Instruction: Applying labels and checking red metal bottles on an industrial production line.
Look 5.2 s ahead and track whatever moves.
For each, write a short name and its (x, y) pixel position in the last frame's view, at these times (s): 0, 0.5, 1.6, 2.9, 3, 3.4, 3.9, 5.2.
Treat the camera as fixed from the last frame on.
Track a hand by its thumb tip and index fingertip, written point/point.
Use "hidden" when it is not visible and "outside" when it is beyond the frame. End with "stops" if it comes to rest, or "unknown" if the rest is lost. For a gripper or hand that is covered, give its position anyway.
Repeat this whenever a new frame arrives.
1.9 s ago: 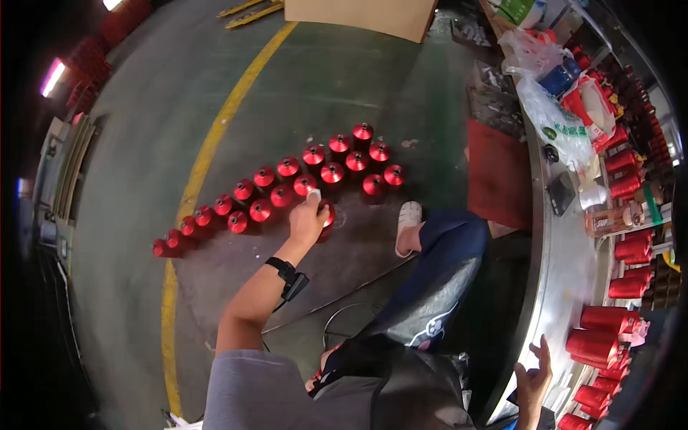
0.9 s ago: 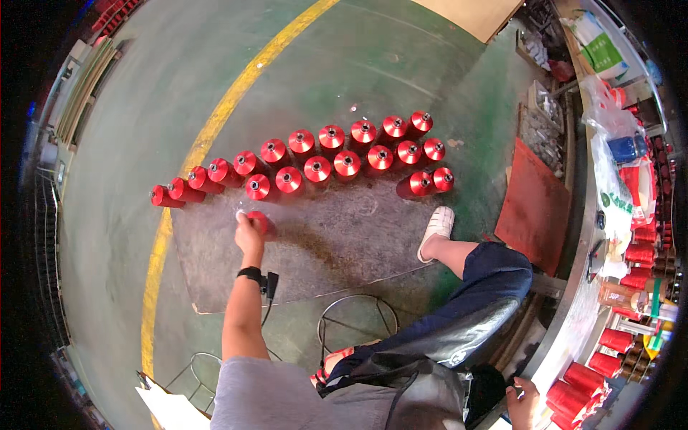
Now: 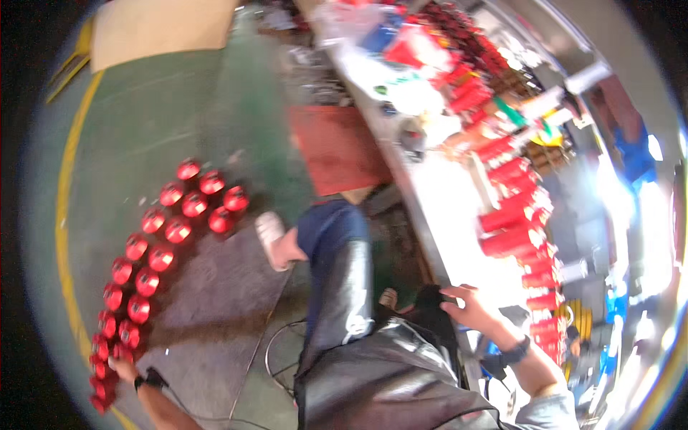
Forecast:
red metal bottle: (511, 243) (511, 243) (495, 259) (426, 335) (424, 335) (413, 333) (392, 336) (392, 336)
red metal bottle: hidden hidden hidden (558, 298) (558, 298) (558, 298) (558, 298) (517, 249)
small dark blue squeegee: hidden hidden hidden hidden hidden (515, 338) (516, 265) (528, 281)
left hand: (116, 352)/(109, 350) (154, 249)/(144, 242) (538, 263)/(537, 242) (510, 330)/(501, 320) (511, 329)/(502, 320) (505, 335)/(497, 305) (494, 299)/(485, 273) (514, 268)/(526, 230)
right hand: (443, 306)/(443, 291) (481, 315)/(482, 305) (504, 347)/(507, 337) (481, 373)/(505, 344) (482, 372)/(504, 343) (519, 319)/(526, 309) (522, 249)/(537, 251) (526, 266)/(525, 241)

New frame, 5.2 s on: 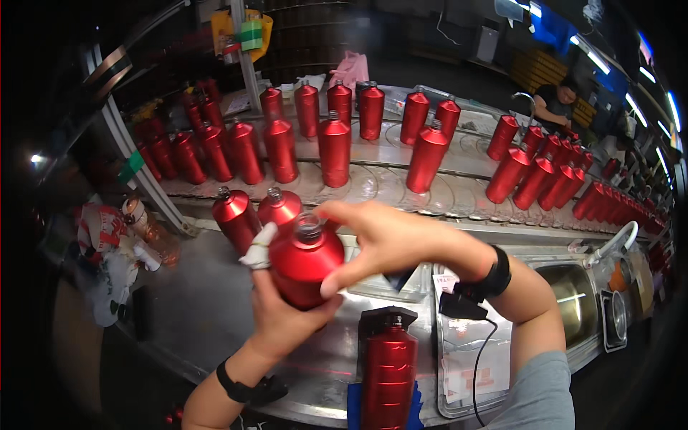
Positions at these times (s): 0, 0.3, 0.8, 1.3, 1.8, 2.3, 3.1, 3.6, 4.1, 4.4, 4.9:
red metal bottle: (306, 261) (190, 286) (176, 277) (161, 260) stops
red metal bottle: hidden (440, 155) (380, 159) (274, 248) (169, 310) (153, 302) (135, 286) stops
red metal bottle: hidden hidden hidden hidden (376, 140) (368, 158) (253, 217) (163, 286) stops
red metal bottle: hidden hidden hidden hidden hidden hidden hidden hidden (356, 150) (356, 150) (345, 174)
small dark blue squeegee: (400, 278) (368, 166) (395, 164) (350, 275) (361, 178) (375, 161) (300, 248) (293, 213) (336, 158) (338, 160) (378, 181)
left hand: (338, 294)/(271, 226) (203, 284)/(167, 272) (185, 274)/(152, 272) (294, 299)/(233, 238) (188, 316)/(148, 298) (166, 305)/(134, 300) (209, 310)/(161, 261) (193, 304)/(154, 272) (191, 300)/(153, 277) (187, 302)/(147, 279) (183, 319)/(157, 298)
right hand: (331, 292)/(317, 217) (338, 148)/(372, 116) (374, 142)/(404, 131) (293, 268)/(295, 205) (329, 157)/(354, 126) (355, 141)/(385, 128) (259, 237)/(260, 177) (253, 206)/(261, 169) (306, 142)/(335, 124) (320, 141)/(352, 128) (350, 153)/(381, 140)

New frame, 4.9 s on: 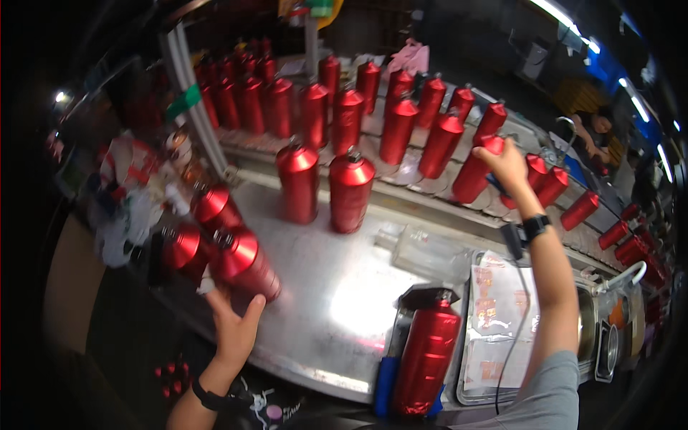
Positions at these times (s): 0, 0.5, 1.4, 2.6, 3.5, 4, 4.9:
red metal bottle: (427, 356) (427, 356) (427, 356) (427, 356) (405, 347) (403, 339) (399, 341)
red metal bottle: (476, 171) (346, 333) (148, 231) (150, 238) stops
gold-lettered label decal: hidden hidden hidden (522, 281) (541, 317) (455, 372) (430, 333)
small dark blue squeegee: (496, 184) hidden hidden (527, 335) (544, 293) (505, 349) (464, 343)
left hand: (258, 299)/(222, 270) (370, 364)/(291, 276) (162, 244)/(140, 228) (392, 349)/(382, 306) (424, 354)/(408, 308) (417, 344)/(408, 301) (428, 338)/(411, 309)
right hand: (480, 150)/(503, 146) (376, 354)/(348, 250) (527, 331)/(531, 307) (527, 311)/(524, 301) (547, 268)/(550, 270) (478, 355)/(484, 346) (440, 312)/(454, 305)

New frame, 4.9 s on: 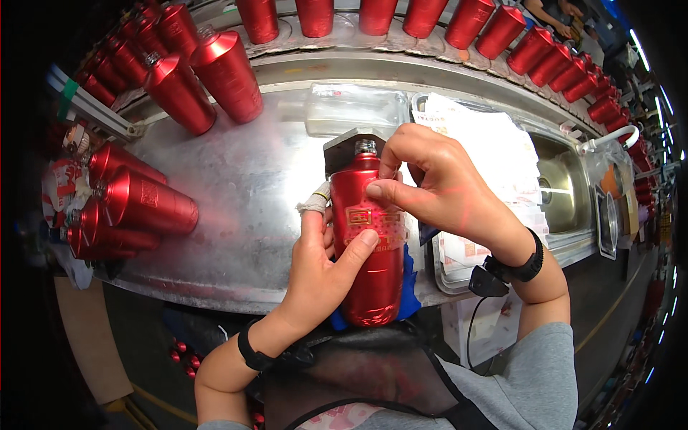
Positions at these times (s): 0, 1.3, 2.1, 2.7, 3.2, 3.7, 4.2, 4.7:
small dark blue squeegee: (427, 230) hidden (413, 229) (417, 230) (416, 219) hidden hidden hidden
left hand: (372, 231)/(344, 197) (365, 232)/(335, 186) (366, 230)/(340, 192) (364, 236)/(334, 186) (363, 235)/(335, 187) (364, 235)/(336, 187) (358, 230)/(334, 184) (356, 209)/(336, 171)
right hand: (377, 190)/(396, 176) (386, 200)/(400, 162) (362, 172)/(378, 155) (381, 167)/(378, 160) (394, 157)/(379, 157) (375, 173)/(378, 159) (394, 167)/(379, 164) (373, 182)/(380, 161)

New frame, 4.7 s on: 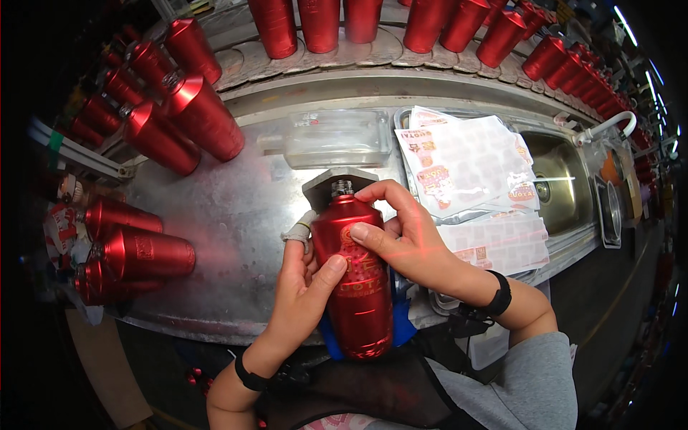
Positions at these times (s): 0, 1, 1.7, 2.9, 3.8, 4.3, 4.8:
left hand: (341, 257)/(320, 215) (344, 228)/(324, 197) (357, 286)/(326, 233) (347, 252)/(331, 214) (359, 282)/(326, 231) (357, 286)/(324, 233) (342, 281)/(323, 232)
right hand: (355, 229)/(362, 202) (363, 221)/(362, 204) (373, 284)/(381, 225) (373, 249)/(376, 221) (370, 282)/(379, 231) (375, 280)/(381, 231) (382, 277)/(382, 229)

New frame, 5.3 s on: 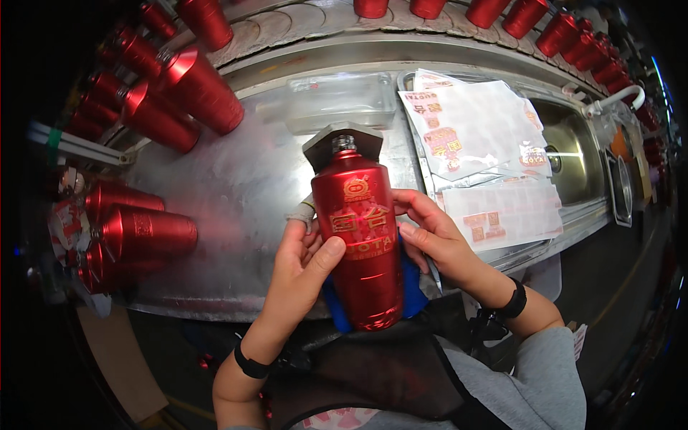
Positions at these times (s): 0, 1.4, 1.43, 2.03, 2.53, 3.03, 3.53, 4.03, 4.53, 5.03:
small dark blue squeegee: (433, 272) hidden hidden hidden hidden hidden hidden hidden (426, 184) (391, 142)
left hand: (345, 241)/(322, 196) (334, 225)/(316, 187) (334, 226)/(316, 187) (336, 228)/(316, 187) (345, 215)/(326, 185) (337, 219)/(311, 181) (362, 219)/(312, 170) (363, 220)/(314, 171) (363, 264)/(322, 197) (363, 259)/(327, 198)
right hand: (399, 227)/(384, 198) (379, 208)/(374, 197) (380, 207)/(374, 198) (364, 221)/(375, 195) (368, 211)/(374, 193) (384, 206)/(377, 200) (382, 211)/(376, 197) (377, 227)/(380, 196) (434, 166)/(422, 158) (379, 158)/(378, 130)

